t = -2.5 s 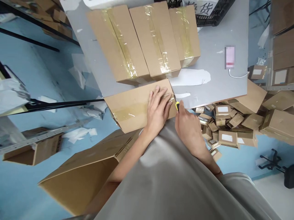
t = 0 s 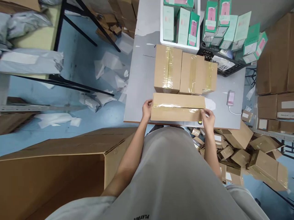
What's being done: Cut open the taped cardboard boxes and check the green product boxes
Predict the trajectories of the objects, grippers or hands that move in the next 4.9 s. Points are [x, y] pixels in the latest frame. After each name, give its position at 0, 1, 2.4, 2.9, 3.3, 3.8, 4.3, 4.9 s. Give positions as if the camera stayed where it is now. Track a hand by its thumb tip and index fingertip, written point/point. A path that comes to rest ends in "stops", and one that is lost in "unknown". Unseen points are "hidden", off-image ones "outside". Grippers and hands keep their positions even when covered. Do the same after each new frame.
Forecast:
long taped cardboard box: [178, 108] [179, 109] [173, 109] [173, 107] [172, 108] [172, 105] stops
green and pink product box: hidden [180, 109] hidden [183, 108] [173, 107] [179, 102] [180, 123] [159, 133]
left hand: [153, 100]/[153, 102] [157, 118]/[159, 108] [185, 112]/[183, 107] [172, 113]/[179, 105] [156, 111]/[164, 100] [168, 119]/[166, 98] [165, 131]/[175, 116] [149, 136]/[166, 123]
right hand: [202, 110]/[203, 110] [200, 110]/[202, 99] [190, 110]/[196, 100] [196, 106]/[198, 99] [196, 103]/[197, 97] [206, 104]/[213, 78] [210, 115]/[202, 98] [184, 122]/[179, 117]

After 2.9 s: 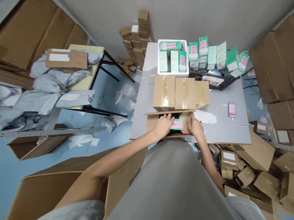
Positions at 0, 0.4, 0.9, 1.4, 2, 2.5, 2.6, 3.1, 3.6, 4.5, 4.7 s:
green and pink product box: [175, 124] [161, 124] [161, 120] [153, 138] [135, 147] [121, 150] [120, 151] [142, 147] [163, 134] [177, 115] [176, 116]
left hand: [166, 129]/[173, 121] [147, 128]/[154, 119] [153, 135]/[154, 117] [149, 146]/[162, 132] [135, 151]/[153, 138] [127, 153]/[144, 138] [126, 154]/[144, 139] [139, 151]/[154, 139] [159, 141]/[167, 127] [175, 131]/[167, 122] [178, 133]/[166, 122]
right hand: [188, 121]/[191, 113] [186, 118]/[188, 112] [176, 120]/[181, 98] [165, 129]/[163, 116] [144, 136]/[142, 133] [130, 141]/[120, 142] [134, 143]/[115, 147] [171, 142]/[157, 143] [184, 130]/[178, 123] [181, 104]/[185, 90] [178, 106]/[185, 91]

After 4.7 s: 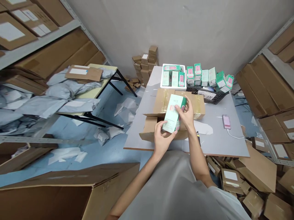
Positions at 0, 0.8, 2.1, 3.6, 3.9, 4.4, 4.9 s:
green and pink product box: [174, 114] [178, 117] [179, 118] [183, 120] [182, 120] [175, 117] [170, 123]
left hand: [175, 130]/[166, 122] [176, 133]/[168, 125] [178, 136]/[174, 128] [170, 129]/[176, 129] [172, 132]/[173, 128] [159, 121]/[161, 116] [158, 119]/[161, 115]
right hand: [177, 105]/[183, 95] [180, 109]/[188, 96] [184, 111]/[191, 100] [193, 109]/[193, 101] [193, 109]/[194, 101] [180, 125]/[183, 117] [172, 135]/[171, 129]

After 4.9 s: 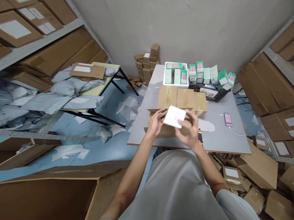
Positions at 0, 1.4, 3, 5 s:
long taped cardboard box: [168, 124] [168, 124] [168, 124] [237, 169]
green and pink product box: [174, 117] [180, 107] [185, 73] [185, 73]
left hand: [162, 113]/[165, 110] [169, 88]/[170, 90] [179, 78]/[177, 77] [241, 151]/[235, 144]
right hand: [177, 127]/[177, 120] [184, 95]/[179, 98] [186, 78]/[186, 79] [290, 204]/[283, 194]

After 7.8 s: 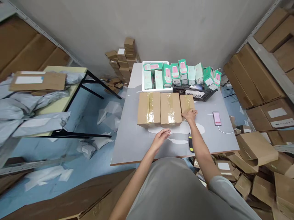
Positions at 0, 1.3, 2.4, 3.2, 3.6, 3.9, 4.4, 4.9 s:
small taped cardboard box: [187, 106] [164, 147] [160, 148] [160, 144] [159, 149] [160, 150] [160, 147] [159, 146]
left hand: [170, 132]/[170, 130] [145, 145]/[147, 144] [146, 151]/[147, 149] [147, 159]/[147, 155] [144, 152]/[144, 150] [142, 155]/[144, 153] [146, 158]/[147, 153] [143, 147]/[147, 147]
right hand: [181, 115]/[191, 110] [176, 160]/[171, 142] [172, 148]/[172, 148] [171, 153]/[174, 149] [171, 146]/[173, 145] [176, 147]/[176, 145] [172, 155]/[173, 149] unknown

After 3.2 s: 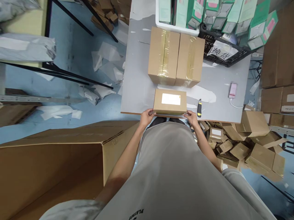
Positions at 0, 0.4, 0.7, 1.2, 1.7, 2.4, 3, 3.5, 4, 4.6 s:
small taped cardboard box: [170, 103] [169, 106] [170, 108] [170, 105] [168, 104] [167, 99] [165, 104] [181, 108] [182, 107] [173, 103]
left hand: [156, 112]/[156, 109] [155, 106]/[154, 104] [152, 108]/[152, 107] [155, 112]/[156, 107] [153, 101]/[155, 102] [152, 103]/[150, 102] [149, 102]/[149, 102] [184, 117]/[188, 114] [182, 117]/[188, 114] [160, 101]/[158, 103]
right hand: [181, 112]/[182, 110] [183, 105]/[183, 105] [186, 108]/[185, 107] [182, 114]/[181, 109] unknown

